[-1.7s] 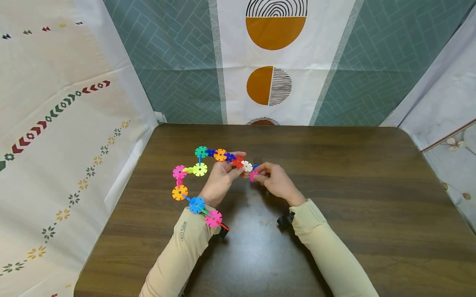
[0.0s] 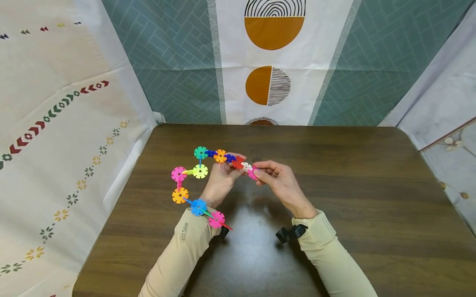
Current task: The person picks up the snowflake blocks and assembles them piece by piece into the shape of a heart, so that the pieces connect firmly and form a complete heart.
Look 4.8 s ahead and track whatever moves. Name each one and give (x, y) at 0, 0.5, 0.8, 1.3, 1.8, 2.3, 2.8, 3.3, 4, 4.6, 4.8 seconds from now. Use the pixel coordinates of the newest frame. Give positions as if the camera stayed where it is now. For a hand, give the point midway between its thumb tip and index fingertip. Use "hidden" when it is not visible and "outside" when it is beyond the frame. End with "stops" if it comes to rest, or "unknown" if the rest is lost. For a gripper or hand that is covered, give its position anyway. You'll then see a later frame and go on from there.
multicolored snowflake block assembly: (200, 172) (211, 169) (221, 166) (224, 171) (246, 146) (241, 120) (247, 120) (250, 124) (251, 125) (246, 122) (243, 120)
pink snowflake block: (253, 173) (264, 169) (274, 161) (277, 162) (291, 154) (275, 157) (267, 160) (268, 160) (266, 157) stops
left hand: (244, 163) (240, 162) (229, 161) (217, 156) (217, 161) (237, 163) (239, 154) (233, 155) (233, 154) (231, 152) (229, 151)
right hand: (252, 170) (263, 165) (272, 158) (277, 158) (292, 150) (277, 157) (268, 162) (270, 162) (258, 169) (254, 170) (248, 171)

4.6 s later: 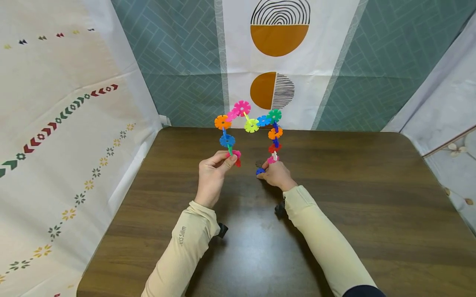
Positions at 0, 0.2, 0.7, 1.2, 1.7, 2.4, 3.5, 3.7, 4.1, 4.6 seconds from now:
multicolored snowflake block assembly: (251, 125) (248, 124) (245, 121) (248, 121) (244, 122) (238, 122) (226, 120) (224, 122) (235, 125) (247, 131)
pink snowflake block: (271, 160) (272, 158) (274, 156) (277, 155) (279, 153) (271, 150) (267, 144) (268, 140) (270, 148) (274, 149)
dark blue snowflake block: (260, 172) (254, 172) (246, 168) (247, 166) (249, 167) (243, 165) (243, 163) (244, 163) (247, 168) (249, 171)
right hand: (257, 173) (251, 174) (245, 171) (246, 167) (247, 169) (249, 172) (261, 167) (261, 164) (258, 162) (257, 164)

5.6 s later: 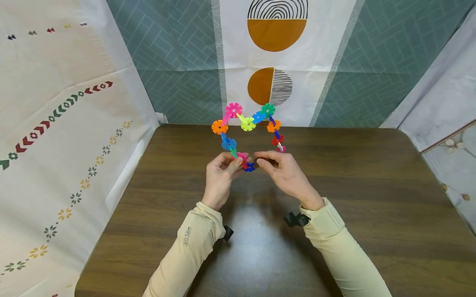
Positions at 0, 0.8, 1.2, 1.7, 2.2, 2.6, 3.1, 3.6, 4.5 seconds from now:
multicolored snowflake block assembly: (248, 125) (258, 131) (243, 121) (236, 122) (232, 118) (235, 117) (239, 115) (244, 111) (245, 108)
pink snowflake block: (281, 149) (278, 151) (276, 151) (273, 157) (268, 158) (266, 158) (266, 158) stops
left hand: (241, 157) (244, 155) (238, 153) (238, 153) (243, 158) (246, 159) stops
right hand: (254, 159) (255, 160) (273, 152) (273, 158) (268, 158) stops

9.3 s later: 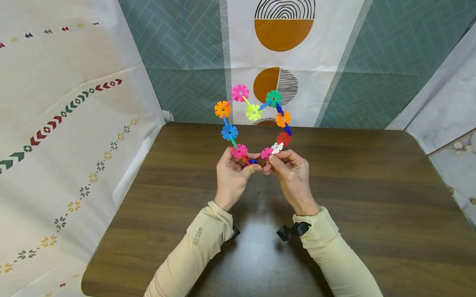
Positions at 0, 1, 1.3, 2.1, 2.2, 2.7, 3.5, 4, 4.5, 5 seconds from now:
multicolored snowflake block assembly: (254, 112) (259, 130) (261, 126) (261, 125) (260, 126) (256, 122) (255, 123) (259, 120) stops
pink snowflake block: (267, 153) (257, 171) (251, 168) (242, 166) (241, 167) (237, 166) (240, 168) (242, 168) (244, 167) (246, 166)
dark blue snowflake block: (252, 162) (240, 181) (235, 177) (221, 168) (220, 168) (216, 168) (218, 169) (220, 168) stops
brown snowflake block: (260, 159) hidden hidden (231, 167) (230, 168) (227, 167) (229, 168) (231, 168) stops
left hand: (252, 159) (248, 166) (242, 158) (262, 162) (261, 162) (260, 162) (262, 164) (265, 165) (267, 166) (268, 162)
right hand: (269, 158) (277, 148) (274, 150) (268, 151) (268, 150) (264, 156) (266, 152) (269, 150) stops

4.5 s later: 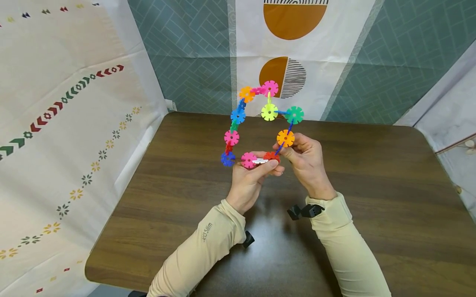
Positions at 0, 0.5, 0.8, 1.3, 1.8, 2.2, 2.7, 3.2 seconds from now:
multicolored snowflake block assembly: (269, 112) (268, 112) (264, 112) (267, 116) (267, 138) (267, 138) (268, 138) hidden
pink snowflake block: (249, 161) (251, 160) (249, 160) (256, 164) (285, 178) (289, 177) (290, 177) hidden
dark blue snowflake block: (228, 159) (229, 161) (226, 162) (236, 166) (272, 192) (276, 192) (279, 193) hidden
brown snowflake block: (239, 161) (240, 161) (237, 162) (245, 165) (279, 186) (283, 184) (285, 186) hidden
left hand: (274, 160) (275, 157) (271, 156) (269, 174) (241, 142) stops
right hand: (276, 144) (278, 142) (284, 134) (288, 132) (293, 136) stops

